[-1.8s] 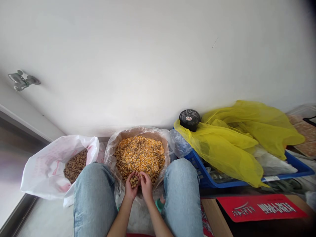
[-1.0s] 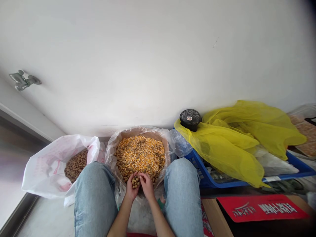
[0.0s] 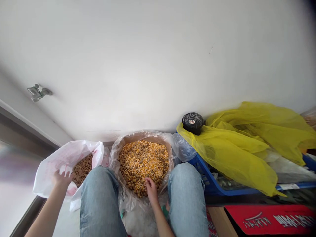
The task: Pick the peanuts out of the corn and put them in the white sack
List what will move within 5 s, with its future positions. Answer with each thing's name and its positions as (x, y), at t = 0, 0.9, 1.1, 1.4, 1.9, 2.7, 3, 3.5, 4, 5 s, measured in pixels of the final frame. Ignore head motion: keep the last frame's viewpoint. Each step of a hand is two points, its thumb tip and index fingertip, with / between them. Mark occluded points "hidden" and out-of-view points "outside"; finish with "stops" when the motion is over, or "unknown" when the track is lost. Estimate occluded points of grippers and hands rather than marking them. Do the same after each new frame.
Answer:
left hand: (63, 168)/(64, 166) (139, 184)/(139, 179) (138, 183)/(139, 179) (138, 183)/(139, 179) (137, 182)/(137, 182) stops
right hand: (146, 180)/(144, 179) (146, 193)/(144, 188) (146, 191)/(143, 187) (146, 191)/(143, 186) (143, 182)/(140, 179) (148, 189)/(145, 184) (150, 192)/(145, 184) (147, 189)/(143, 184) (147, 182)/(145, 180) (150, 181)/(148, 177)

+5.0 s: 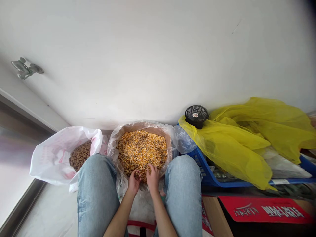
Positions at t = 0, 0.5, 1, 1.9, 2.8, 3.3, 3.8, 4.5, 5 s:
right hand: (148, 171)/(146, 166) (150, 177)/(145, 171) (149, 178)/(144, 171) (146, 174)/(144, 169) (142, 171)/(139, 168) (145, 177)/(142, 170) (143, 179)/(140, 175) (145, 180)/(140, 176) (146, 176)/(142, 175)

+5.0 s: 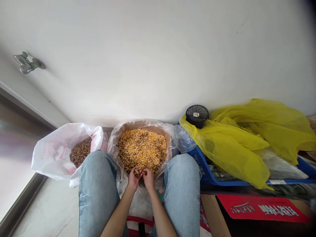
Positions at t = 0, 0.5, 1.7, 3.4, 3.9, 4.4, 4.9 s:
right hand: (145, 174)/(142, 172) (146, 168)/(145, 164) (143, 165)/(140, 165) (152, 162)/(149, 161) (154, 141)/(152, 140) (146, 133)/(147, 130) (139, 132)/(136, 134)

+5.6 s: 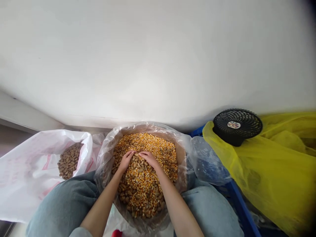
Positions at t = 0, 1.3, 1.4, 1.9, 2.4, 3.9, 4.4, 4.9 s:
left hand: (134, 153)/(137, 152) (136, 178)/(140, 167) (135, 169)/(140, 159) (137, 148)/(137, 139) (136, 143)/(137, 139) (140, 158)/(144, 158) (127, 158)/(128, 155) (132, 167)/(133, 164)
right hand: (140, 154)/(137, 154) (146, 183)/(142, 167) (147, 174)/(143, 161) (155, 147)/(154, 138) (157, 142)/(156, 140) (149, 160)/(145, 160) (159, 164)/(156, 162) (167, 167)/(163, 165)

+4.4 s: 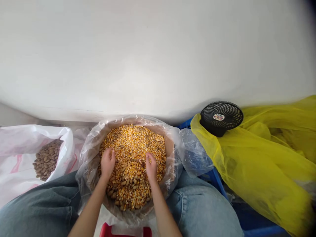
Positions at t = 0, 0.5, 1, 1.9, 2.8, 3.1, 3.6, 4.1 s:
left hand: (115, 154)/(115, 150) (120, 162)/(121, 160) (118, 155)/(117, 149) (124, 154)/(126, 151) (112, 141)/(111, 136) (119, 139)/(123, 138) (125, 132)/(126, 129) (128, 130)/(131, 126)
right hand: (148, 157)/(146, 155) (156, 160)/(152, 158) (157, 153)/(158, 149) (150, 153)/(147, 151) (159, 142)/(161, 139) (142, 137)/(140, 135) (138, 130)/(136, 127) (133, 131)/(131, 126)

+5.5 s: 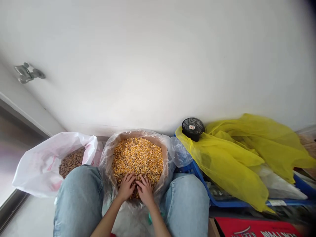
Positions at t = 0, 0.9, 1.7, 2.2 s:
left hand: (135, 184)/(138, 177) (128, 190)/(131, 185) (126, 187)/(128, 183) (126, 188)/(127, 187)
right hand: (140, 187)/(136, 181) (140, 194)/(137, 187) (134, 189)/(132, 188) (137, 190)/(135, 184)

